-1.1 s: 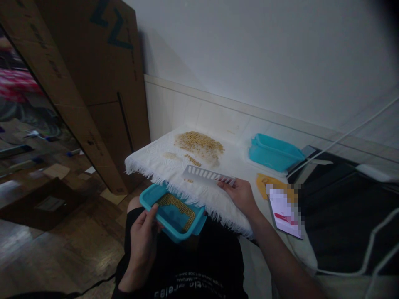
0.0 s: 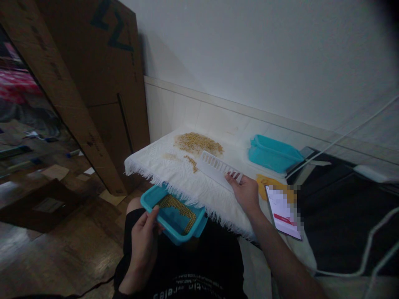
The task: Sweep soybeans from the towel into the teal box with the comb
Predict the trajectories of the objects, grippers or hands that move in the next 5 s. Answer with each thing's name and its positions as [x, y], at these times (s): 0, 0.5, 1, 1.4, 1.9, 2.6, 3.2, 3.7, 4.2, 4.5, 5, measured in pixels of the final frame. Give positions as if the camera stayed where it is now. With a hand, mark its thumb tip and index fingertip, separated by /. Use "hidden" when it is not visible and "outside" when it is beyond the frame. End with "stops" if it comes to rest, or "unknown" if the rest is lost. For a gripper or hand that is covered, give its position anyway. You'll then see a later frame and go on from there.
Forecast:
white plastic comb: [218, 168] [216, 170] [217, 173] [210, 172] [201, 185] [215, 168] [207, 166] [205, 170] [202, 174] [216, 161] [214, 164]
right hand: [227, 175]/[226, 180] [226, 175]/[225, 180] [225, 179]/[225, 183] [218, 178]/[218, 181] [211, 189]/[210, 191] [223, 175]/[223, 180] [216, 172]/[216, 176] [213, 173]/[213, 174] [213, 179]/[212, 181] [223, 165]/[223, 170] [221, 167]/[221, 173]

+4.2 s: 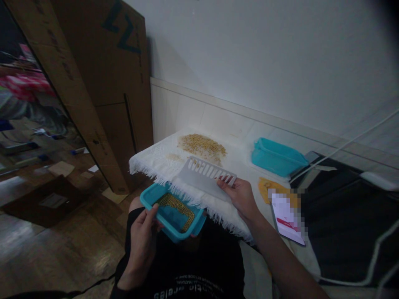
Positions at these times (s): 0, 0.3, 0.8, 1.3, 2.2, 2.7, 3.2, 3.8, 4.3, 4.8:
white plastic comb: [206, 175] [219, 162] [218, 165] [217, 166] [218, 169] [212, 167] [205, 175] [210, 154] [203, 161] [223, 172]
right hand: [217, 180]/[216, 182] [227, 166]/[226, 172] [225, 169]/[225, 175] [225, 172]/[224, 177] [226, 176]/[225, 181] [219, 172]/[220, 178] [214, 179]/[214, 181] [213, 157]/[214, 160] [205, 164]/[203, 168] [226, 174]/[225, 176]

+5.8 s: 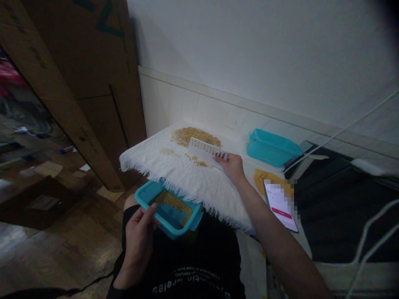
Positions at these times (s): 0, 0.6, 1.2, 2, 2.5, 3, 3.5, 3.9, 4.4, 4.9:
white plastic comb: [206, 152] [205, 155] [203, 159] [207, 165] [216, 170] [233, 181] [231, 184] [232, 186] [228, 190] [225, 179]
teal plastic box: [168, 208] [169, 208] [168, 209] [172, 209] [177, 211] stops
left hand: [157, 205]/[151, 217] [158, 205]/[151, 218] [157, 205]/[150, 218] [160, 205]/[154, 218] [165, 207]/[160, 221] stops
right hand: [214, 156]/[216, 160] [212, 159]/[214, 165] [211, 164]/[212, 168] [215, 171]/[216, 175] [224, 176]/[223, 179] [240, 188]/[240, 192] [240, 192]/[239, 196] [240, 195]/[239, 197] [236, 198]/[235, 198] [232, 187]/[233, 189]

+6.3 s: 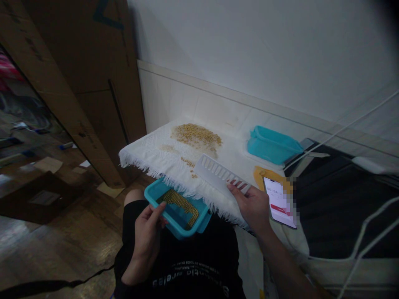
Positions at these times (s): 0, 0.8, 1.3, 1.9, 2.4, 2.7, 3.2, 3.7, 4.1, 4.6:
white plastic comb: [221, 176] [216, 174] [211, 176] [219, 169] [221, 169] [218, 172] [217, 173] [214, 174] [209, 175] [202, 185]
right hand: [229, 183]/[228, 186] [225, 181]/[224, 181] [221, 183]/[219, 184] [227, 176]/[227, 176] [228, 177]/[228, 177] [227, 178]/[227, 179] [225, 179]/[225, 181] [223, 181]/[222, 181] [217, 182]/[216, 183] [212, 192]/[210, 194]

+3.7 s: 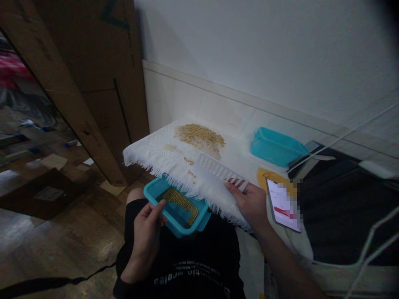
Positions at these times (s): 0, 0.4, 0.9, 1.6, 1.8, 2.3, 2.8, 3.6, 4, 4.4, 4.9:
white plastic comb: [218, 174] [212, 175] [205, 185] [220, 168] [234, 171] [226, 174] [216, 173] [211, 174] [207, 170] [204, 168] [205, 166]
right hand: [226, 182]/[225, 182] [221, 182]/[219, 183] [215, 193]/[213, 195] [228, 174]/[228, 177] [240, 176]/[240, 179] [234, 181]/[233, 184] [222, 182]/[222, 184] [218, 181]/[217, 184] [213, 178]/[212, 181] [210, 176]/[209, 179] [210, 175]/[209, 178]

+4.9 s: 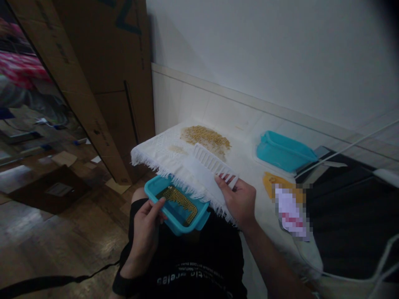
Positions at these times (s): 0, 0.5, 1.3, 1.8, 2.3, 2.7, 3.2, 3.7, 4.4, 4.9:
white plastic comb: [212, 169] [214, 166] [212, 166] [210, 168] [212, 167] [212, 172] [213, 175] [209, 175] [209, 161] [205, 162]
right hand: [217, 178]/[216, 181] [220, 171]/[219, 176] [217, 172]/[217, 177] [216, 175]/[215, 179] [218, 176]/[217, 180] [218, 179]/[217, 183] [220, 185]/[218, 189] [215, 183]/[213, 189] [214, 165]/[214, 170] [211, 166]/[211, 172]

